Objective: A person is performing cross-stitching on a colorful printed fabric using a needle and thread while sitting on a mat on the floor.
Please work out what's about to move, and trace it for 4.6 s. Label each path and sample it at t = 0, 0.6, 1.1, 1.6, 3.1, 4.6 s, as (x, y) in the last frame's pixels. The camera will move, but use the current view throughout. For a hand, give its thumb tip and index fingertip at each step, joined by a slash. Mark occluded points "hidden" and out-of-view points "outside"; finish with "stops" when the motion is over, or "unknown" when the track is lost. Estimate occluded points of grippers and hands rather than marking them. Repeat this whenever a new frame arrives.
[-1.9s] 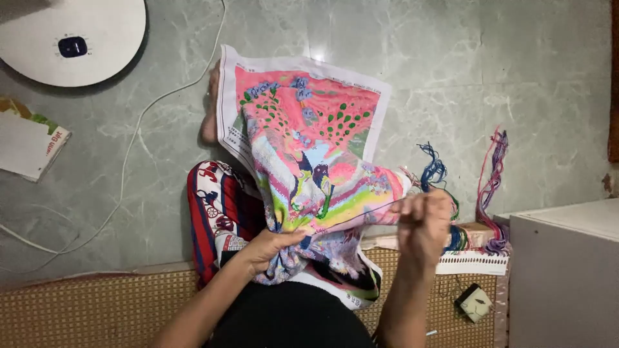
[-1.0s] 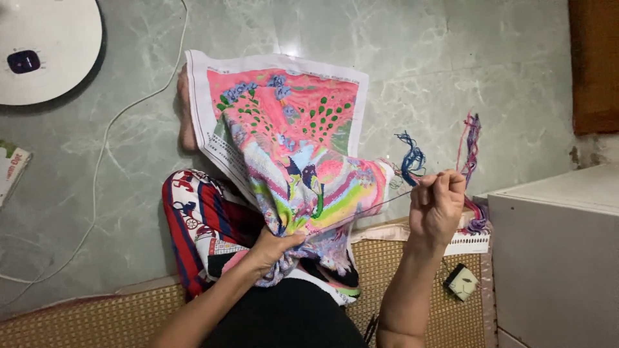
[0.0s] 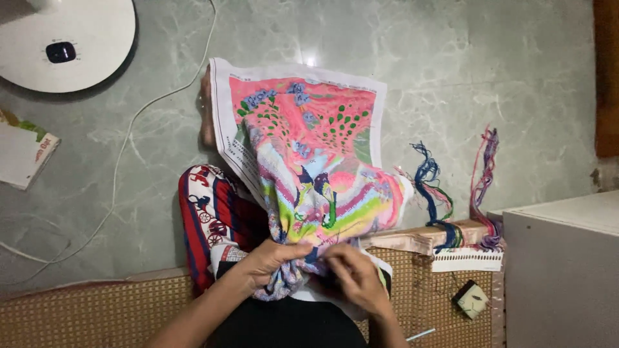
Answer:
left hand: (307, 252)/(312, 247) (306, 256)/(314, 242) (305, 254)/(313, 239) (308, 253)/(310, 237) (312, 251)/(318, 234) (307, 255)/(311, 240)
right hand: (332, 265)/(324, 257) (323, 260)/(321, 250) (324, 261)/(321, 248) (323, 260)/(319, 249) (321, 256)/(322, 247) (427, 317)/(408, 311)

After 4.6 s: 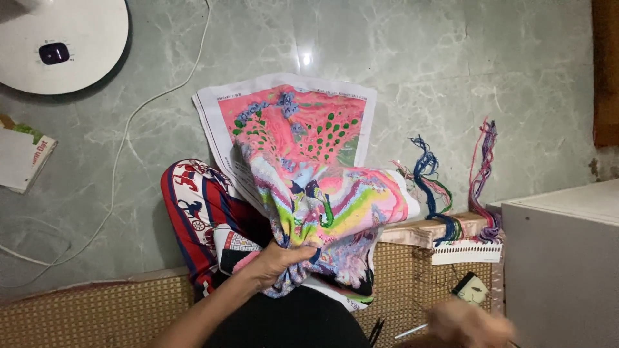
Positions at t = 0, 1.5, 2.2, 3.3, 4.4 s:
needle with dark blue thread: hidden (324, 243) (322, 243) (325, 248) (404, 182)
right hand: (433, 318)/(413, 311) (326, 248)/(325, 243) (323, 252)/(323, 245) (328, 250)/(326, 249) (441, 180)/(446, 179)

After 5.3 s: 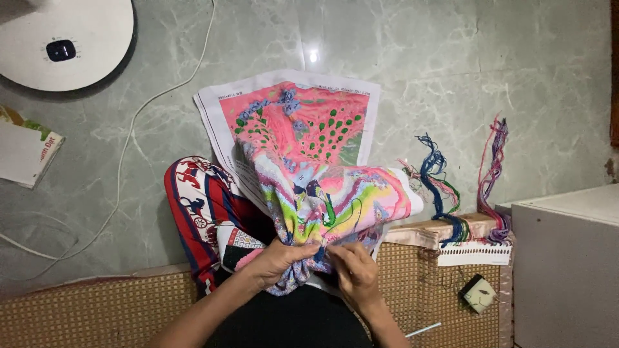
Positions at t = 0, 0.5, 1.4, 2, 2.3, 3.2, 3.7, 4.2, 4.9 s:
needle with dark blue thread: (327, 247) (326, 246) (324, 245) (324, 248) (326, 250) (321, 252) (329, 279) (328, 266) (327, 251)
right hand: (333, 257)/(328, 246) (330, 255)/(326, 245) (328, 250)/(324, 250) (326, 251)/(326, 253) (327, 255)/(328, 255) (324, 258)/(323, 251) (333, 286)/(338, 292) unknown

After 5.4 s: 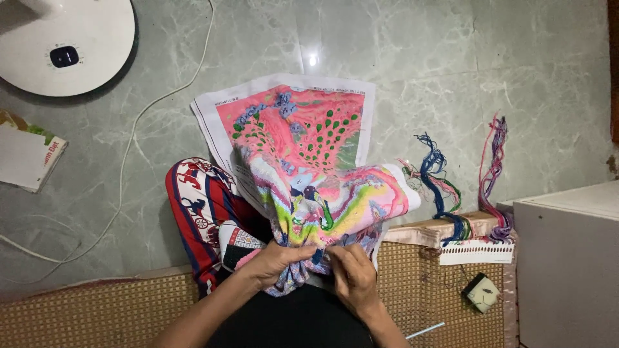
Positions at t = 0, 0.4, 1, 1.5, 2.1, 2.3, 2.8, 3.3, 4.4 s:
needle with dark blue thread: (325, 249) (325, 248) (326, 246) (325, 246) (327, 252) (316, 254) (364, 206) (371, 233) (324, 247)
left hand: (311, 253)/(318, 236) (311, 252)/(316, 238) (311, 255)/(316, 235) (313, 253)/(319, 239) (315, 265)/(322, 241) (317, 266)/(325, 236) (312, 264)/(318, 237) (314, 254)/(318, 237) (314, 251)/(318, 236)
right hand: (333, 260)/(328, 246) (333, 259)/(327, 246) (333, 253)/(327, 245) (327, 253)/(324, 247) (327, 255)/(329, 247) (307, 268)/(317, 249) (390, 212)/(394, 212) (381, 235)/(380, 232) (329, 256)/(326, 245)

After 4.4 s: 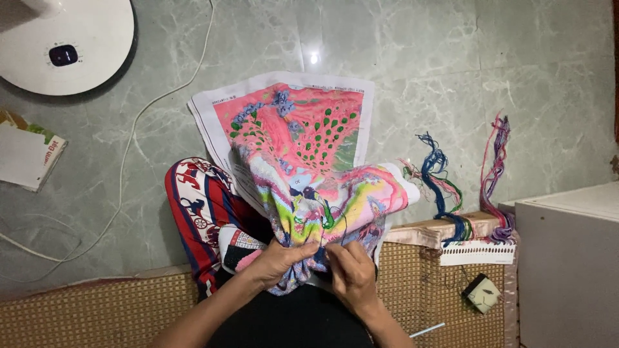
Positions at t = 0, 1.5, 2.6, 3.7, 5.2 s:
right hand: (330, 256)/(326, 245) (330, 251)/(330, 253) (389, 343)/outside (329, 260)/(328, 245) (334, 251)/(333, 246)

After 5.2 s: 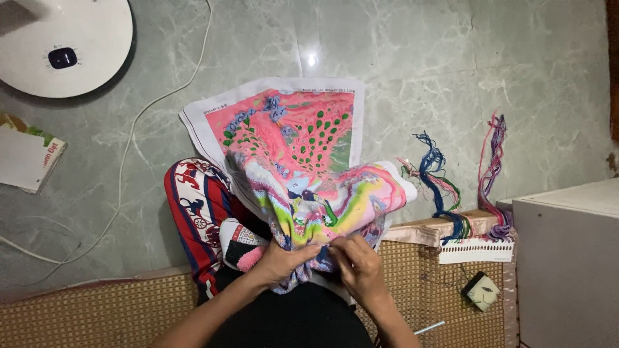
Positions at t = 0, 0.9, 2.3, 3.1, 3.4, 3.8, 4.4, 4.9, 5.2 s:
needle with dark blue thread: (329, 245) (325, 248) (327, 248) (316, 250) (309, 245) (311, 246) (453, 183) (334, 248) (329, 246)
left hand: (315, 252)/(316, 231) (315, 252)/(322, 241) (316, 252)/(322, 238) (319, 265)/(326, 237) (316, 258)/(320, 230) (317, 256)/(319, 229) (317, 256)/(322, 234) stops
right hand: (333, 251)/(331, 245) (327, 254)/(324, 249) (331, 255)/(328, 249) (311, 261)/(318, 244) (305, 249)/(314, 243) (302, 261)/(311, 245) (505, 197)/(501, 194) (343, 256)/(336, 249) (337, 255)/(330, 244)

